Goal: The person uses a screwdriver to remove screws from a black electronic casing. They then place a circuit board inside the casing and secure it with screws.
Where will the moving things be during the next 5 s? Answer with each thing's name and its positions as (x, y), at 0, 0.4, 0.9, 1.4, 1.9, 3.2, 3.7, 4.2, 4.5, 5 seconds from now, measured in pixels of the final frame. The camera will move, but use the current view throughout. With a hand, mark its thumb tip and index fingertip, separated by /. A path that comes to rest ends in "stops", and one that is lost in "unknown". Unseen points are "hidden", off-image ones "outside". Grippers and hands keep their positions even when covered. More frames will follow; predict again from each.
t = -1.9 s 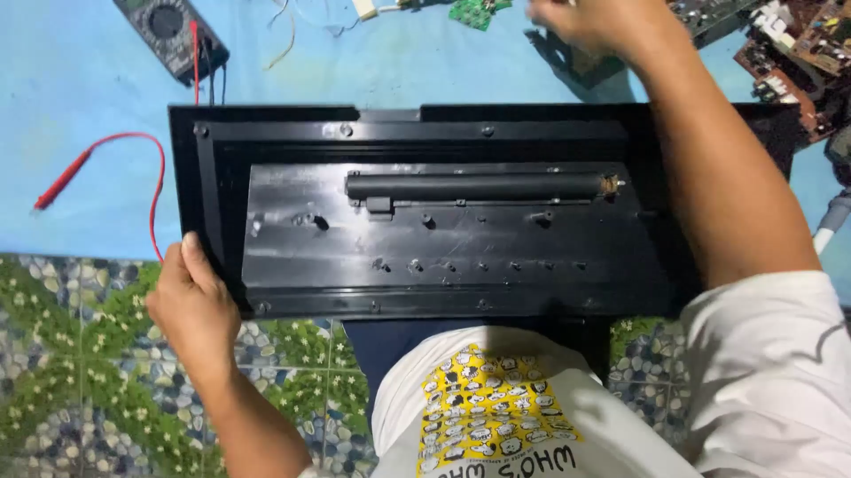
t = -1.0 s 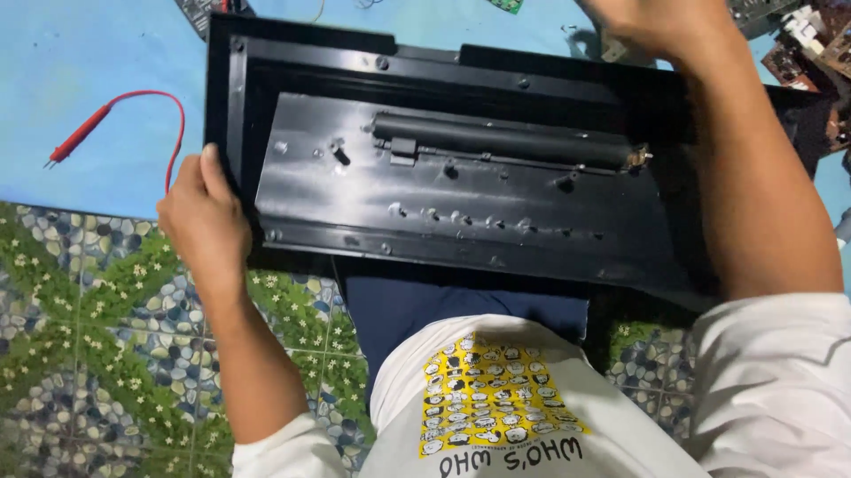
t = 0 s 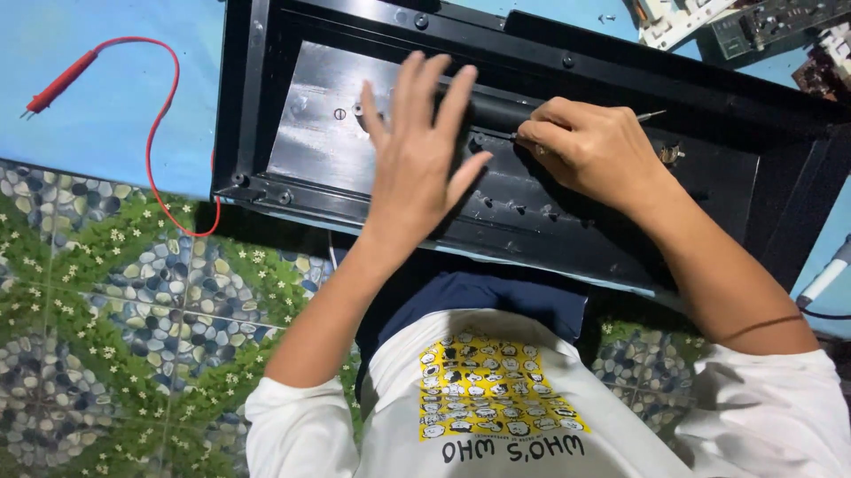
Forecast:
small screwdriver with a brass cap: (625, 121) (630, 131) (636, 132) (641, 138) (643, 133) (576, 127) (576, 123) (573, 119) (559, 125) (542, 127)
left hand: (482, 151)/(466, 69) (493, 142)/(494, 88) (509, 145)/(525, 97) (512, 142)/(525, 98) (514, 140)/(525, 98) (513, 140)/(519, 98) (514, 139)/(520, 97) (513, 139)/(521, 97) (514, 138)/(522, 96) (516, 133)/(525, 89)
right hand: (532, 138)/(529, 130) (532, 140)/(530, 133) (529, 136)/(530, 138) (529, 151)/(527, 140) (544, 149)/(528, 142) (557, 129)/(574, 119) (562, 120)/(576, 111) (556, 112)/(577, 76) (558, 123)/(570, 99) (552, 121)/(559, 103)

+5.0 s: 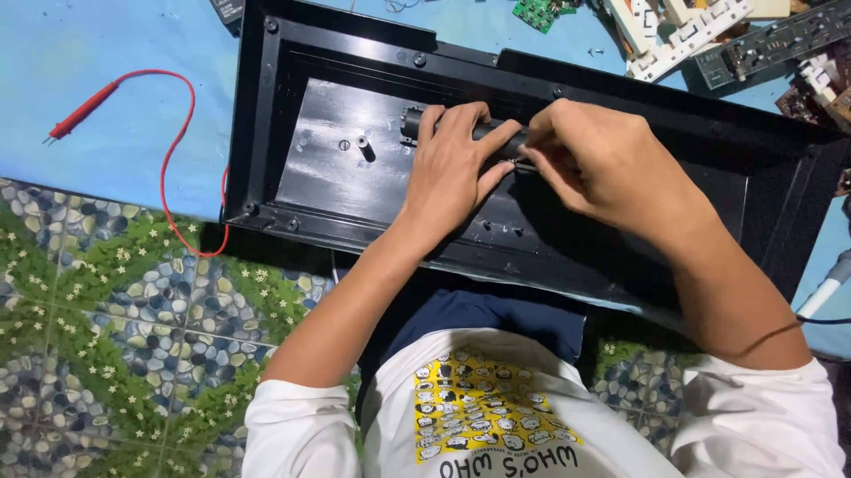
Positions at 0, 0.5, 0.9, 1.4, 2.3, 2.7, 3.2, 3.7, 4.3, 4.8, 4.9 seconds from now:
small screwdriver with a brass cap: (527, 157) hidden hidden hidden hidden hidden hidden hidden (545, 120) (542, 124) (560, 93)
left hand: (504, 163)/(510, 124) (506, 153)/(516, 108) (504, 151)/(515, 104) (502, 147)/(511, 106) (505, 143)/(510, 98) (510, 144)/(510, 102) stops
right hand: (535, 151)/(541, 135) (528, 124)/(518, 79) (524, 122)/(509, 49) (522, 125)/(505, 49) (521, 115)/(509, 37) (520, 117)/(504, 39) (522, 113)/(508, 41) (523, 118)/(511, 42) (520, 120)/(504, 64) (515, 127)/(489, 85) (521, 117)/(500, 68)

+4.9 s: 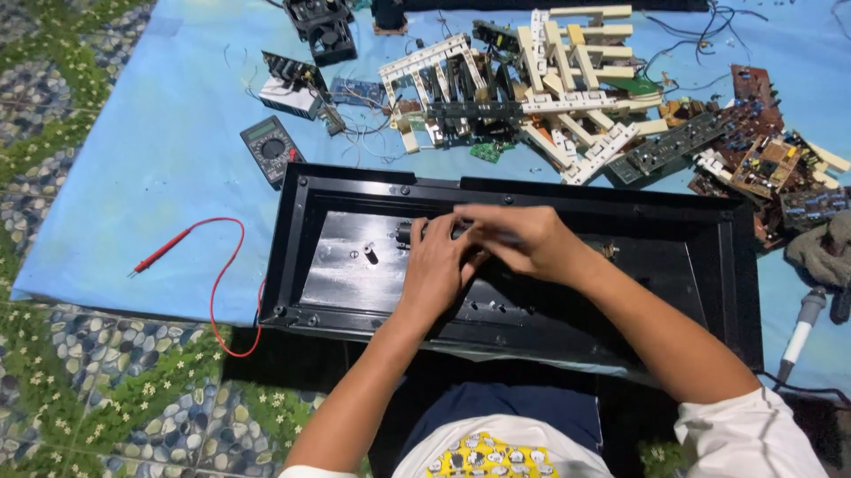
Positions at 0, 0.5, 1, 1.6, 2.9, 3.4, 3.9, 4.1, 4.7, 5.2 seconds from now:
black plastic casing: (505, 270) (505, 270) (496, 278) (480, 280) (477, 276) (467, 271) stops
small screwdriver with a brass cap: (500, 220) (536, 157) (520, 173) (518, 168) (440, 179) (396, 225) (409, 236) (409, 232) (400, 236) (398, 239)
left hand: (481, 260)/(477, 236) (422, 269)/(420, 225) (412, 273)/(412, 234) (410, 274)/(386, 235) (401, 275)/(383, 250) (401, 271)/(383, 248) (402, 269)/(383, 245) stops
right hand: (476, 236)/(456, 208) (545, 167)/(536, 158) (522, 190)/(515, 172) (526, 182)/(524, 163) (438, 189)/(425, 182) (406, 223)/(401, 226) (411, 234)/(391, 231) (414, 233)/(390, 228) (414, 227)/(390, 232) (412, 233)/(375, 224)

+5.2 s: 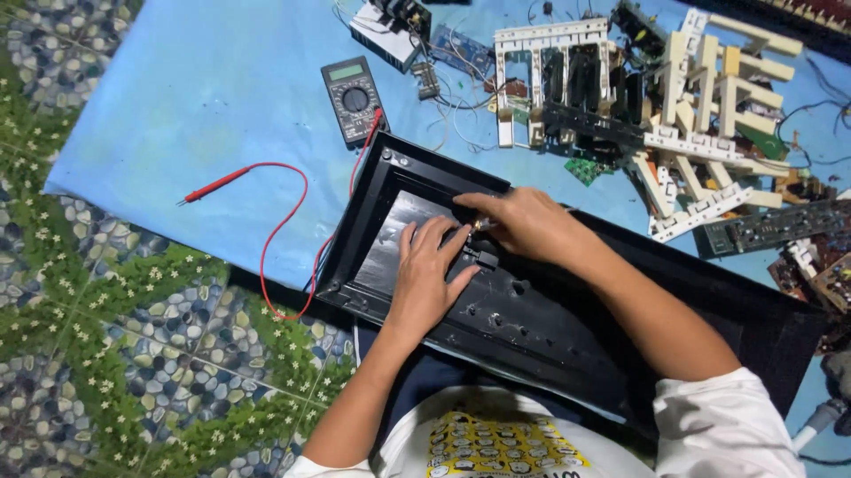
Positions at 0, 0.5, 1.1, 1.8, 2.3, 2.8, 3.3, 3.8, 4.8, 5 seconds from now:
small screwdriver with a brass cap: (481, 226) (513, 255) (483, 238) (489, 233) (503, 228) (520, 216) (551, 182) (508, 208) stops
right hand: (499, 226)/(463, 201) (490, 260)/(458, 198) (489, 255)/(482, 191) (491, 252)/(483, 184) (498, 246)/(483, 184) (514, 232)/(493, 182) (534, 182)/(517, 172) (508, 196)/(510, 170) (498, 203)/(499, 186) (496, 203)/(500, 188)

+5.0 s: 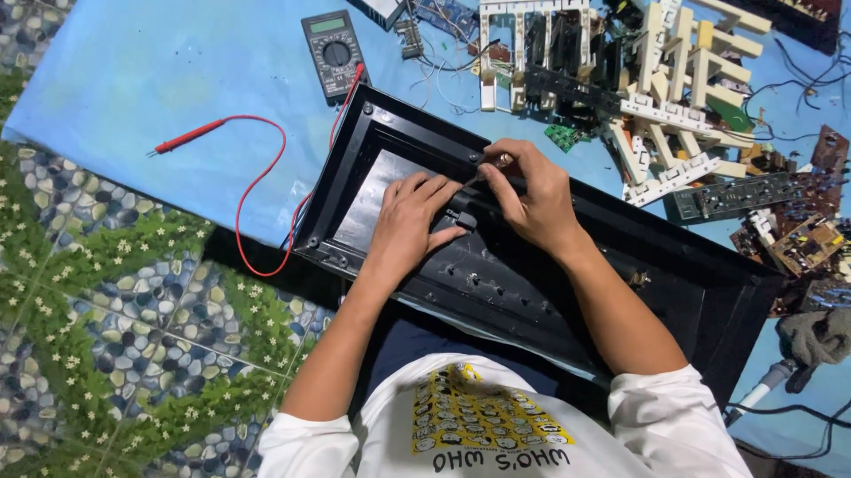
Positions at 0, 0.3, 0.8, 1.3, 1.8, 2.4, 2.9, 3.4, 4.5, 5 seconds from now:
right hand: (484, 164)/(488, 147) (486, 164)/(488, 152) (480, 166)/(488, 156) (488, 155)/(503, 152) (487, 158)/(502, 155) (493, 164)/(504, 157) (480, 169)/(497, 160) (489, 165)/(499, 161) (491, 167)/(497, 160) (486, 172)/(488, 163)

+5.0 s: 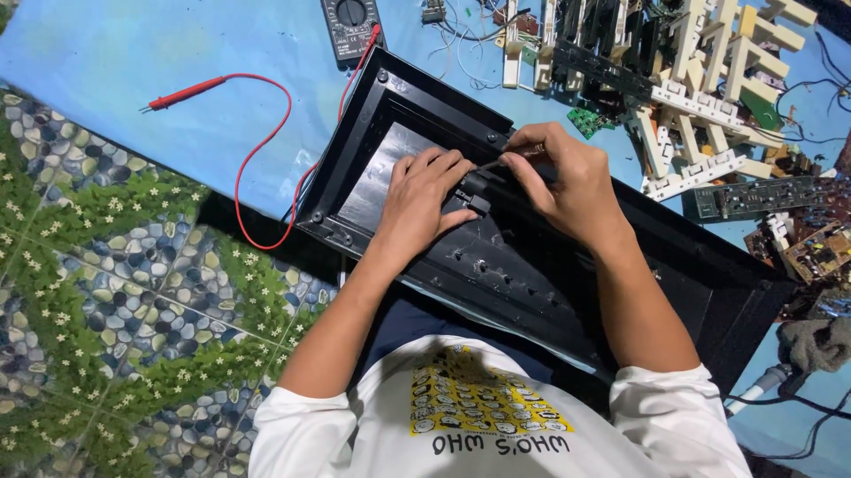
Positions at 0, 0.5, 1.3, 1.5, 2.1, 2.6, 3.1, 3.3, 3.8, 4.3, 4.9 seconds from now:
right hand: (511, 150)/(514, 141) (512, 150)/(517, 137) (511, 151)/(517, 137) (511, 151)/(516, 138) (513, 152)/(516, 139) (513, 145)/(520, 136) (508, 142)/(518, 135) (503, 140)/(515, 131) (498, 149)/(509, 127) (486, 146)/(506, 132) (506, 152)/(511, 128)

